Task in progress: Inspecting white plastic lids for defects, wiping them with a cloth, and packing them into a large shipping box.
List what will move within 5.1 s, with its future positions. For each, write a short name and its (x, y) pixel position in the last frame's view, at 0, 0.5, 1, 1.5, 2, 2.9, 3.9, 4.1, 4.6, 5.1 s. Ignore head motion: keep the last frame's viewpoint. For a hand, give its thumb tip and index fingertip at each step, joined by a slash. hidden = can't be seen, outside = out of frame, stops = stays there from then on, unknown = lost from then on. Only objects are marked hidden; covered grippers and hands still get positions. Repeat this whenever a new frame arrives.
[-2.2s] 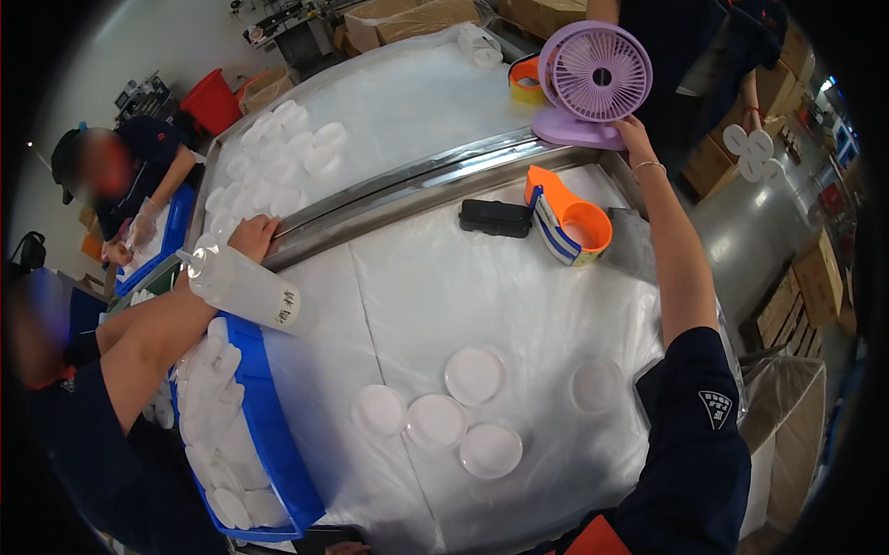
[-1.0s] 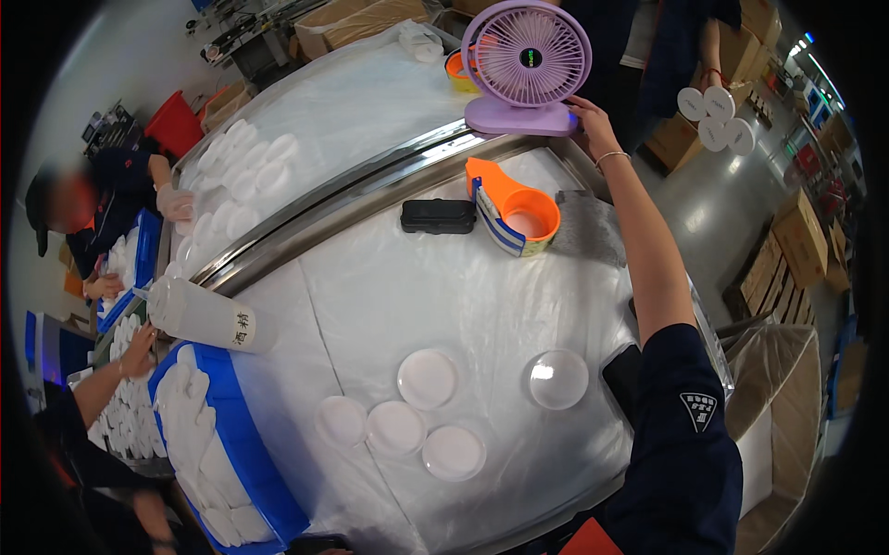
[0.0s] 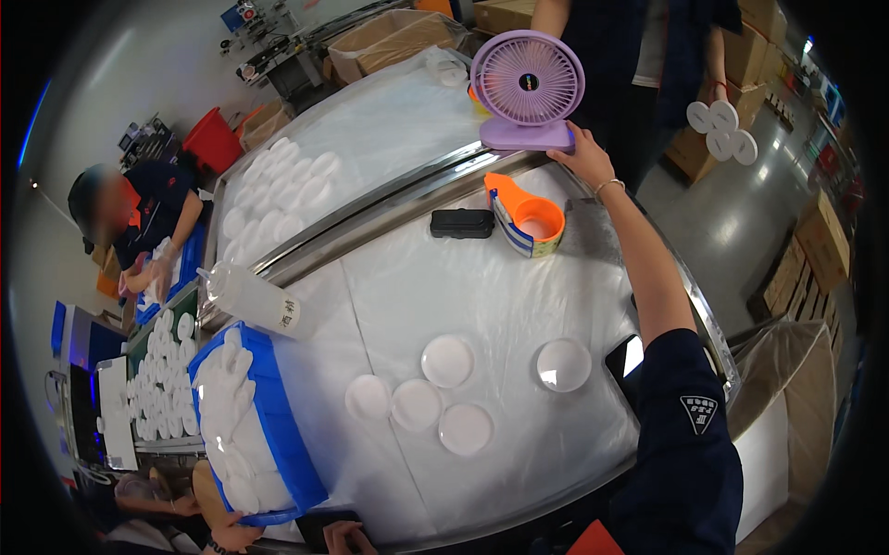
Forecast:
orange and blue tape dispenser: (526, 218) (526, 218) (526, 218) (526, 218) (526, 218) (524, 182) stops
bunch of white plastic lids: (463, 393) (463, 393) (463, 393) (463, 393) (463, 393) (463, 393) (463, 393) (463, 393) (466, 385) (526, 405)
bunch of white plastic lids: (392, 401) (392, 401) (392, 401) (392, 401) (392, 401) (392, 401) (392, 401) (392, 401) (392, 401) (413, 409)
left hand: (354, 527)/(361, 522) (355, 521)/(359, 519) (368, 522)/(368, 516) (368, 525)/(369, 519) (366, 523)/(368, 518) (368, 525)/(369, 522) (365, 526)/(369, 524) (368, 526)/(370, 523) (403, 449)/(379, 429) (414, 405)/(414, 395)
right hand: (549, 153)/(570, 122) (587, 185)/(597, 160) (573, 300)/(574, 263) (565, 292)/(569, 260) (566, 293)/(569, 261) (547, 187)/(560, 173) (649, 304)/(652, 283) (622, 300)/(623, 269) (470, 386)/(457, 344) (534, 397)/(525, 388)

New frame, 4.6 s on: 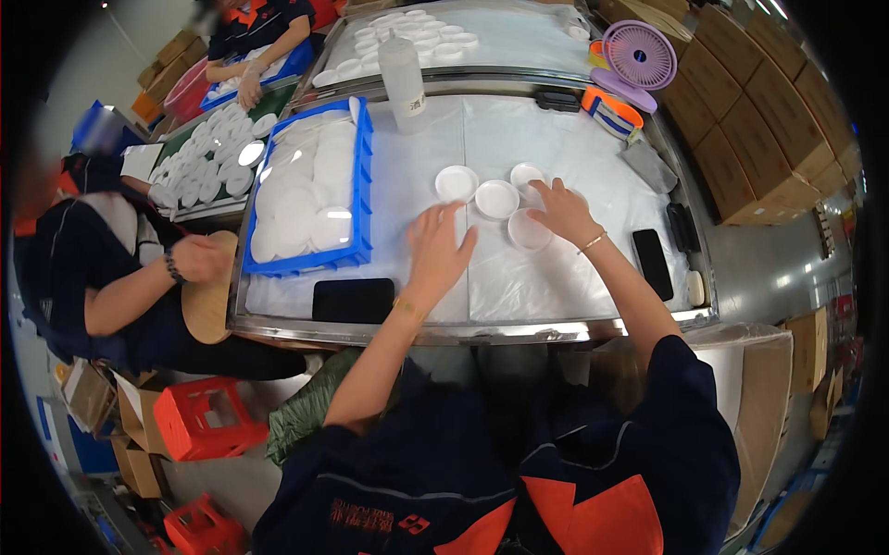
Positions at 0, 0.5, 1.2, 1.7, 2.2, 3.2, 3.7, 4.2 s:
orange and blue tape dispenser: (611, 112) (611, 112) (611, 112) (611, 112) (611, 112) (611, 114) (601, 92) (561, 68)
translucent squeeze bottle: (403, 82) (403, 82) (403, 82) (458, 39) (495, 36) stops
bunch of white plastic lids: (535, 205) (572, 237) (568, 242) (566, 246) stops
bunch of white plastic lids: (476, 191) (485, 209) (513, 229) (513, 229) (513, 229) (505, 235) stops
left hand: (470, 231)/(460, 205) (481, 214)/(486, 205) (464, 151)/(424, 121) (475, 58)/(446, 37) (505, 56)/(470, 42) (493, 249)/(500, 232) (497, 260)/(501, 238) (497, 263)/(501, 238)
right hand: (530, 216)/(534, 181) (574, 244)/(572, 231) (564, 255)/(539, 224) (553, 266)/(531, 233) (545, 266)/(527, 232) (619, 130)/(625, 115) (619, 95)/(620, 93) (576, 81)/(580, 75)

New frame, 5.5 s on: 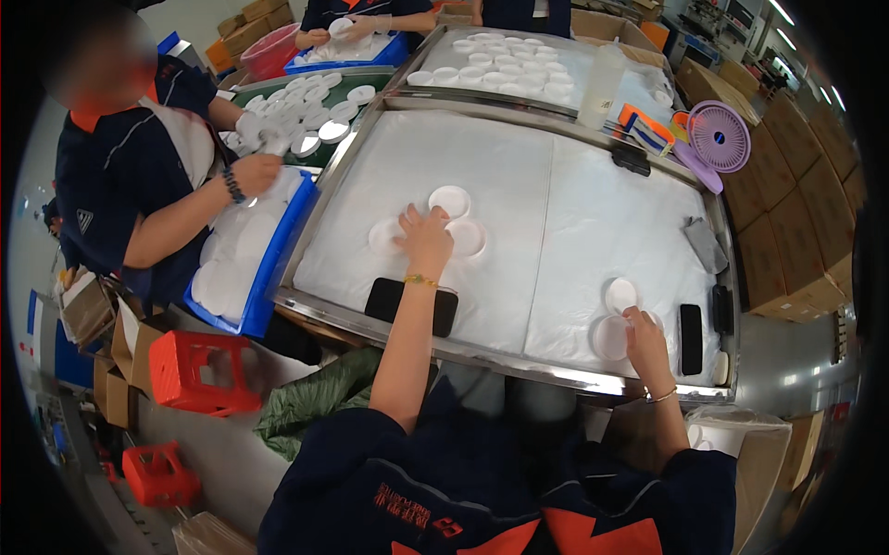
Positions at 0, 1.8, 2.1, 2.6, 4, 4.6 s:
bunch of white plastic lids: (622, 321) (690, 371) (759, 421) (689, 498) hidden hidden
bunch of white plastic lids: (446, 225) (537, 235) (533, 232) (534, 233) (619, 337) (573, 298)
left hand: (443, 233)/(444, 219) (523, 234)/(529, 226) (510, 230)/(523, 220) (509, 233)/(522, 224) (578, 341)/(601, 319) (483, 270)/(498, 247)
right hand: (629, 329)/(627, 314) (703, 379)/(689, 344) (746, 447)/(749, 424) (686, 499)/(691, 497) (714, 369)/(712, 357) (579, 301)/(570, 277)

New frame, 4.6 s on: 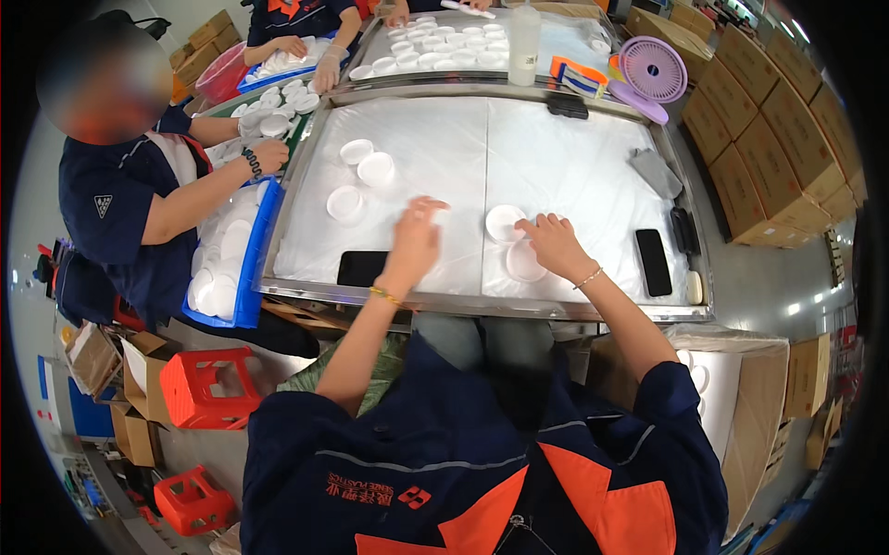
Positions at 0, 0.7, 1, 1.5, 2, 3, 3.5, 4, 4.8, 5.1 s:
bunch of white plastic lids: (524, 240) (715, 342) (744, 400) (703, 495) (658, 507) hidden hidden hidden hidden hidden
bunch of white plastic lids: (358, 175) (379, 180) (379, 189) (352, 168) (375, 180) (569, 255) (531, 240) (548, 250) (562, 258) (562, 258)
bunch of white plastic lids: hidden hidden hidden hidden hidden (341, 150) (340, 152) (440, 208) (508, 245) (509, 245)
left hand: (434, 229)/(442, 206) (416, 210)/(392, 175) (388, 194)/(348, 171) (355, 161)/(341, 144) (373, 157)/(356, 146) (352, 184)/(333, 168) (331, 167)/(340, 146) (437, 206)/(434, 200) (510, 248)/(523, 234) (511, 249)/(524, 233)
right hand: (533, 243)/(520, 223) (702, 359)/(723, 337) (731, 408)/(747, 396) (698, 498)/(704, 498) (653, 510)/(664, 506) (569, 264)/(566, 238) (535, 256)/(531, 234) (548, 263)/(543, 240) (624, 253)/(641, 245) (624, 256)/(644, 246)

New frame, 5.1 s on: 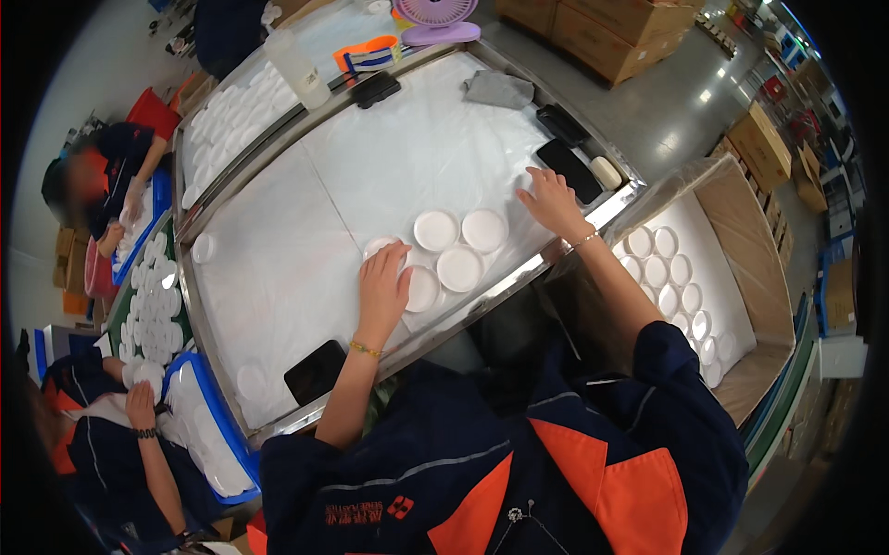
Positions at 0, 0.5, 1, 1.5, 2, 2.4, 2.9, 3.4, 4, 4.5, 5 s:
small cream oval case: (606, 172) (606, 172) (606, 172) (606, 172) (606, 172) (606, 172) (606, 172) (606, 172) (602, 170) (569, 133) (551, 114)
bunch of white plastic lids: (460, 243) (461, 244) (567, 231) (578, 226) (654, 218) (713, 238) (674, 226) (685, 224) stops
bunch of white plastic lids: (403, 273) (388, 270) (391, 262) (392, 262) (391, 262) (388, 263) (394, 256) (460, 251) stops
left hand: (408, 270)/(409, 249) (394, 269)/(385, 258) (392, 261)/(381, 243) (391, 262)/(386, 251) (388, 262)/(380, 249) (389, 258)/(382, 248) (394, 253)/(387, 241) (451, 252)/(454, 237) (420, 243)/(424, 232) stops
right hand: (518, 193)/(531, 169) (463, 251)/(447, 235) (613, 244)/(563, 208) (617, 248)/(575, 218) (665, 243)/(649, 216) (713, 240)/(718, 238) (676, 225)/(683, 218) (489, 250)/(476, 220) (614, 186)/(609, 151) (577, 149)/(576, 123) (548, 177)/(553, 137)

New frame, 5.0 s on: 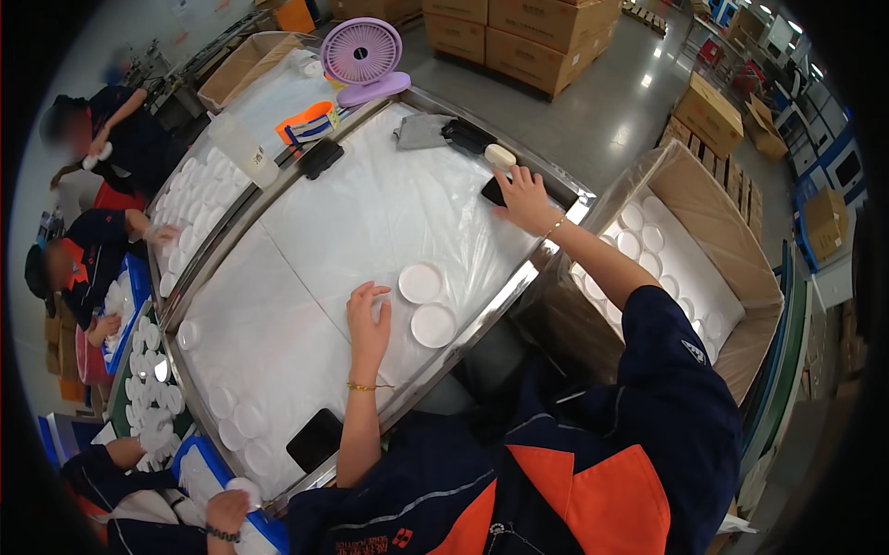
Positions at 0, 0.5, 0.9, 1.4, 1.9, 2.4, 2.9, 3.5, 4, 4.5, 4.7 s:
black smartphone: (511, 201) (532, 190) (546, 181) (548, 184) (536, 191) (536, 191) (536, 191) (536, 191) hidden hidden hidden
bunch of white plastic lids: (426, 305) (426, 305) (426, 305) (426, 305) (426, 306) (432, 306) (423, 308) (426, 289) (550, 262) (563, 268) (569, 265)
bunch of white plastic lids: (236, 419) (236, 419) (236, 419) (236, 419) (236, 419) (237, 423) (260, 361) (353, 325) (370, 315) (376, 313) (383, 311)
left hand: (386, 303)/(387, 292) (386, 303)/(387, 291) (384, 302)/(385, 291) (385, 303)/(385, 291) (400, 307)/(397, 292) (240, 391)/(215, 389) (285, 346)/(267, 333) (374, 322)/(382, 291) (369, 328)/(381, 290) (370, 327)/(379, 291) (373, 318)/(375, 287)
right hand: (498, 211)/(496, 171) (519, 207)/(516, 168) (484, 190)/(490, 148) (497, 177)/(492, 156) (421, 305)/(406, 282) (435, 308)/(402, 293) (427, 309)/(398, 291) (435, 292)/(416, 278) (595, 269)/(550, 246) (607, 284)/(560, 256) (612, 283)/(565, 253)

